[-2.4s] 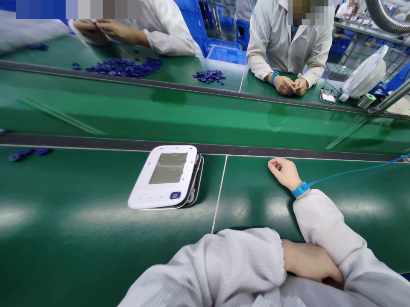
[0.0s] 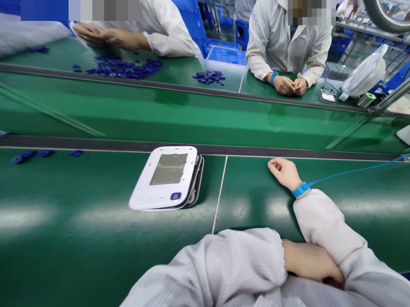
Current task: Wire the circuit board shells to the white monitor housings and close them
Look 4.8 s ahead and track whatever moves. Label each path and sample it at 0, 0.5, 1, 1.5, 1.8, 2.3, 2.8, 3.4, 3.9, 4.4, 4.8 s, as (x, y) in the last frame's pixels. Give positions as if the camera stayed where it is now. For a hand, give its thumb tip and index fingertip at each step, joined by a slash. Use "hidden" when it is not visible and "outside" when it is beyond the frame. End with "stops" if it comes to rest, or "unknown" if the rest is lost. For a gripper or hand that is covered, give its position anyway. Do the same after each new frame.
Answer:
left hand: (326, 287)/(329, 291) (327, 287)/(332, 292) (329, 291)/(331, 291) (331, 293)/(330, 290) (330, 291)/(330, 290) (329, 290)/(330, 292) (328, 289)/(328, 290) (327, 285)/(330, 293) (328, 285)/(334, 293) (335, 284)/(334, 292) (327, 281)/(334, 293)

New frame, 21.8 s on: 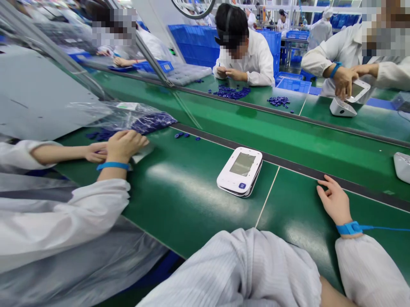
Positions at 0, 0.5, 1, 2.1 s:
white monitor housing: (403, 167) (403, 167) (403, 167) (379, 155)
right hand: (320, 186)/(321, 181) (322, 186)/(322, 180) (318, 186)/(316, 181) (365, 165)/(371, 163)

